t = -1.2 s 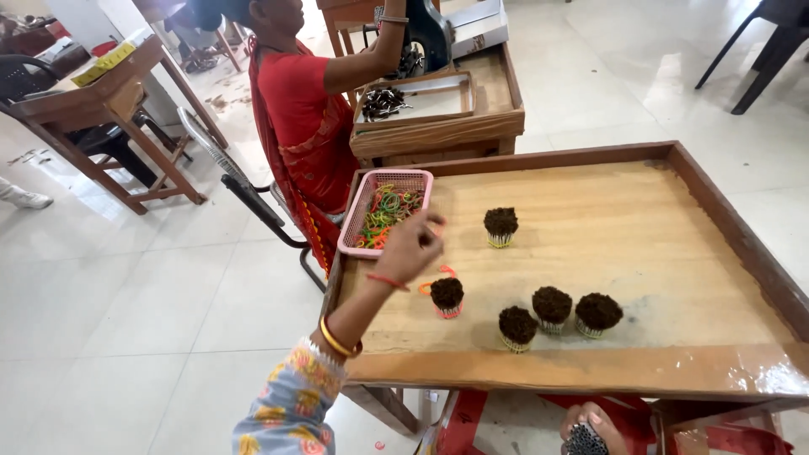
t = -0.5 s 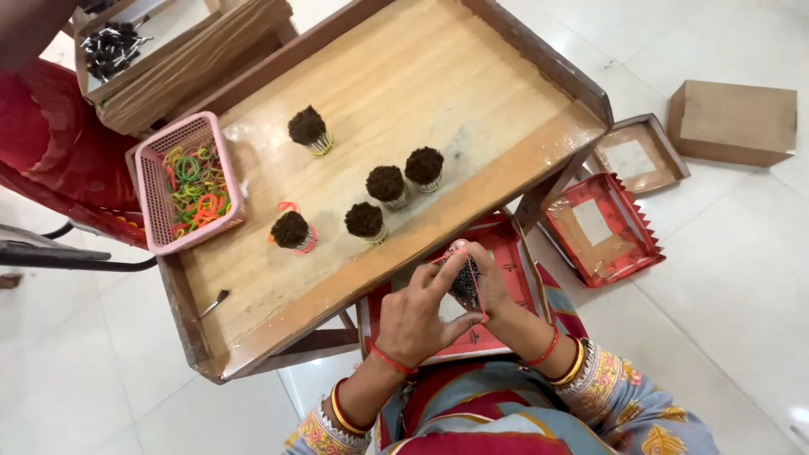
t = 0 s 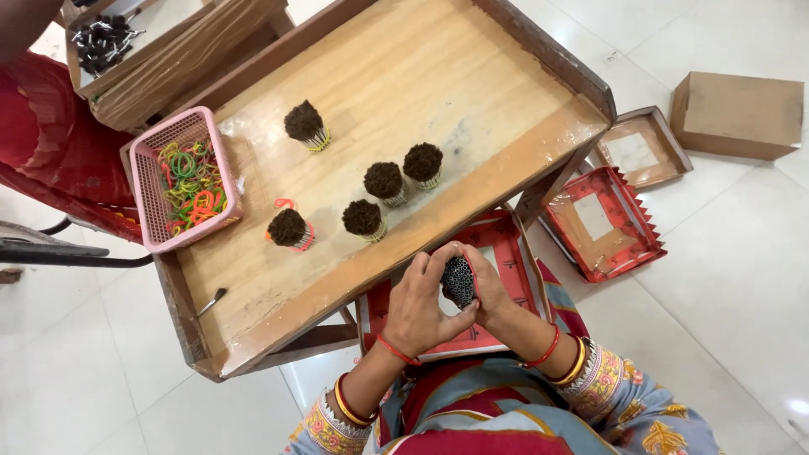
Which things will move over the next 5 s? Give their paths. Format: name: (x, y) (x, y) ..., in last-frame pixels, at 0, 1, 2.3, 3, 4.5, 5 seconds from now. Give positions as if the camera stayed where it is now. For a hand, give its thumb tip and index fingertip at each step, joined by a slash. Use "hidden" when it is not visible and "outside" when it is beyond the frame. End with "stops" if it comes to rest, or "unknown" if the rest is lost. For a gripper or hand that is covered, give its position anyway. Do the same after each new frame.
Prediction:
brush bundle with pink rubber band: (458, 281) (383, 228) (385, 240) (389, 220) (361, 215) (358, 213)
left hand: (474, 305)/(456, 248) (354, 227)/(341, 196) (369, 214)/(383, 218) (396, 223)/(383, 210) (346, 217)/(345, 194) (408, 310)/(404, 300)
right hand: (461, 244)/(450, 255) (372, 233)/(377, 213) (409, 224)/(405, 223) (426, 213)/(414, 196) (384, 239)/(374, 231) (372, 234)/(375, 227)

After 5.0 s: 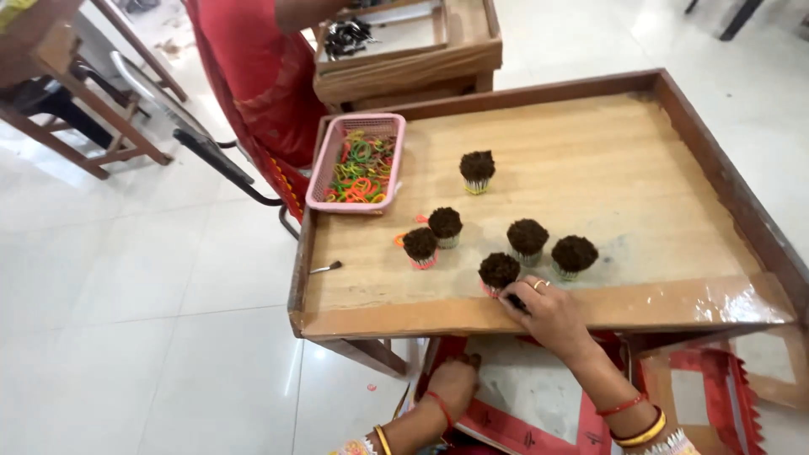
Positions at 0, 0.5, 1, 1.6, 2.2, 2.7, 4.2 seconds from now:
brush bundle with pink rubber band: (498, 273) (498, 280) (498, 277) (504, 277) (517, 286) hidden (495, 265)
brush bundle with yellow-green rubber band: (445, 226) (445, 226) (445, 226) (445, 226) (445, 226) (445, 226) (462, 240)
brush bundle with orange-pink rubber band: (421, 246) (421, 246) (421, 246) (421, 246) (421, 246) (421, 246) (459, 271)
left hand: (480, 381)/(480, 368) (500, 329)/(504, 320) (498, 303)/(501, 292) (506, 289)/(511, 259) (531, 297)/(522, 269) (565, 254)/(570, 258) (461, 301)/(464, 215)
right hand: (503, 299)/(510, 294) (504, 307)/(513, 300) (509, 311)/(514, 300) (527, 297)/(527, 288) (591, 275)/(623, 254) (575, 281)/(631, 226) (497, 290)/(515, 230)

